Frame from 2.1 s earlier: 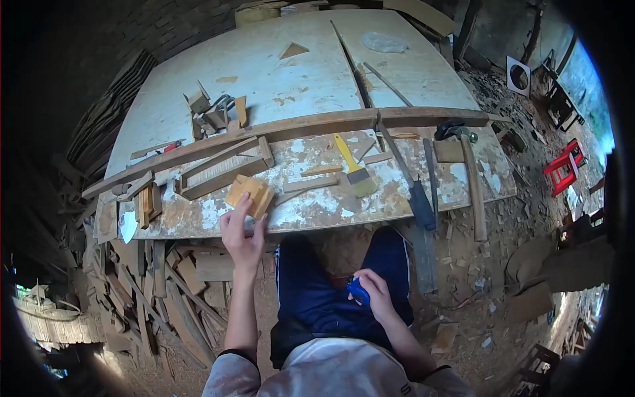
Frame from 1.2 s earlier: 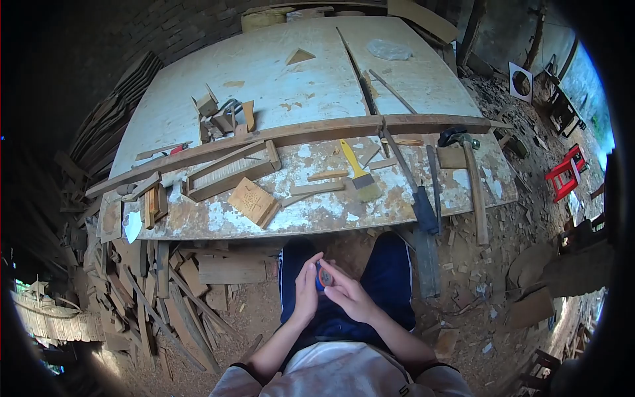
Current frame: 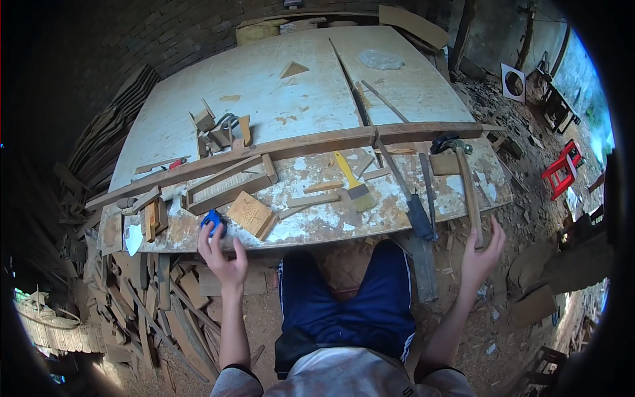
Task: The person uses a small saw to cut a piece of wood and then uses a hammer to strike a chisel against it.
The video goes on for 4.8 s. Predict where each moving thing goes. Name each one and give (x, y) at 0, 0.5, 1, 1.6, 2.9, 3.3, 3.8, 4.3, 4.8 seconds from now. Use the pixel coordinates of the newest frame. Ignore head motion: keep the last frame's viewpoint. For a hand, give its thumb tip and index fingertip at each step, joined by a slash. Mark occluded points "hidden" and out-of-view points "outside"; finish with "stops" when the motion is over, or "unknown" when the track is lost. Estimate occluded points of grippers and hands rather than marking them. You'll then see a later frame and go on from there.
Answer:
thick orange-brown wood block: (252, 215) (252, 215) (252, 215) (252, 215) (251, 213) (248, 214) (325, 231) (321, 219) (281, 199)
small saw with dark handle: (406, 191) (406, 191) (406, 192) (409, 193) (356, 241) (366, 239) (369, 241) (369, 243) (375, 243)
flat grey-brown wood strip: (314, 199) (314, 199) (318, 200) (317, 211) (301, 207) (301, 207) (301, 207) hidden hidden
small yellowish wood stick: (323, 187) (323, 187) (323, 187) (316, 186) (320, 173) stops
left hand: (233, 239)/(221, 226) (287, 258)/(286, 251) (309, 207)/(307, 194) (312, 218)/(313, 210) (266, 223)/(234, 201) (260, 229)/(228, 207) (320, 252)/(311, 212) (316, 239)/(308, 202) (276, 221)/(266, 191)
right hand: (476, 230)/(493, 217) (460, 224)/(470, 214) (426, 230)/(434, 219) (418, 216)/(424, 214) (365, 279)/(359, 280) (375, 279)/(370, 279) (376, 280)/(371, 281) (375, 280)/(371, 280) (381, 277)/(377, 279)

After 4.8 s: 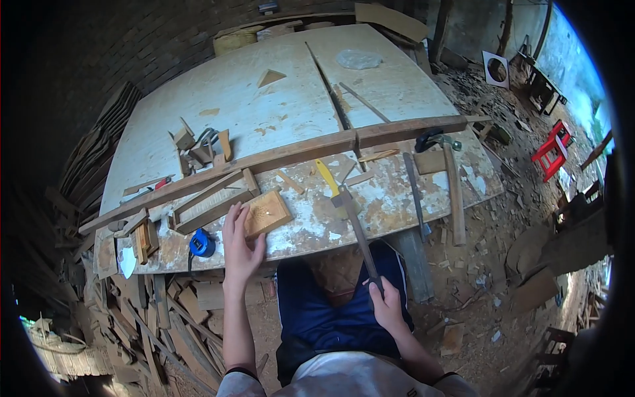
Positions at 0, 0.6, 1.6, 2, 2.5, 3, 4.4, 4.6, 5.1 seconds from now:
small saw with dark handle: (364, 248) (457, 197) (440, 237) (441, 232) (369, 241) (337, 253) (344, 266) (338, 253) (340, 258)
thin rectangular wood board: (430, 162) (430, 162) (440, 160) (429, 152) (335, 237) (336, 234) (330, 237) stops
left hand: (261, 236)/(248, 207) (254, 237)/(235, 211) (430, 174)/(426, 157) (427, 162)/(420, 140) (325, 260)/(316, 237) (324, 255)/(320, 237) (321, 259)/(316, 241) stops
right hand: (372, 283)/(368, 285) (450, 235)/(452, 226) (435, 279)/(431, 272) (434, 275)/(431, 267) (375, 284)/(372, 282) (350, 284)/(353, 282) (345, 281)/(347, 280) (342, 277)/(345, 276) (342, 279)/(345, 275)

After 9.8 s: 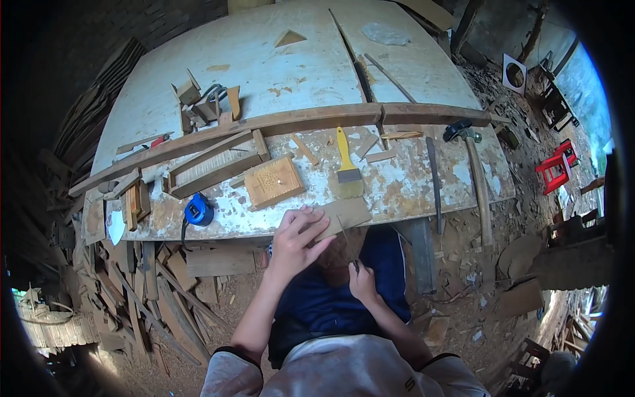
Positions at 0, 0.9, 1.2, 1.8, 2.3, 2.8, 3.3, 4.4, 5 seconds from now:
small saw with dark handle: (350, 248) (346, 240) (349, 246) (349, 245) (349, 245) (349, 246) (350, 247) (348, 240) (347, 235)
left hand: (330, 239)/(327, 220) (329, 239)/(326, 220) (328, 237)/(329, 216) (329, 237)/(330, 216) (329, 239)/(328, 217) (330, 243)/(329, 221) (330, 240)/(329, 219) (333, 239)/(305, 182) (330, 241)/(302, 183)

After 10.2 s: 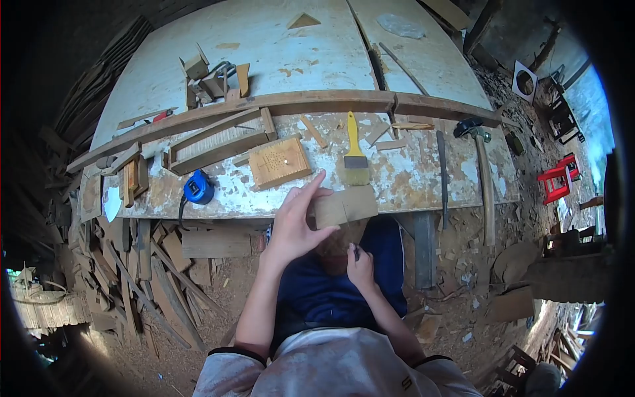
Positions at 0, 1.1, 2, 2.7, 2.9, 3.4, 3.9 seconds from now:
small saw with dark handle: (352, 232) (354, 238) (352, 226) (364, 219) (365, 220) (380, 212) (372, 218)
left hand: (334, 230)/(324, 171) (334, 225)/(316, 166) (332, 228)/(321, 169) (330, 225)/(322, 171) (331, 223)/(318, 169) (371, 226)/(331, 162) (363, 227)/(341, 165)
right hand: (348, 247)/(347, 247) (350, 249)/(349, 252) (347, 244)/(344, 248) (353, 245)/(353, 250) (359, 246)/(359, 250) (370, 245)/(366, 248) (368, 247)/(365, 249)

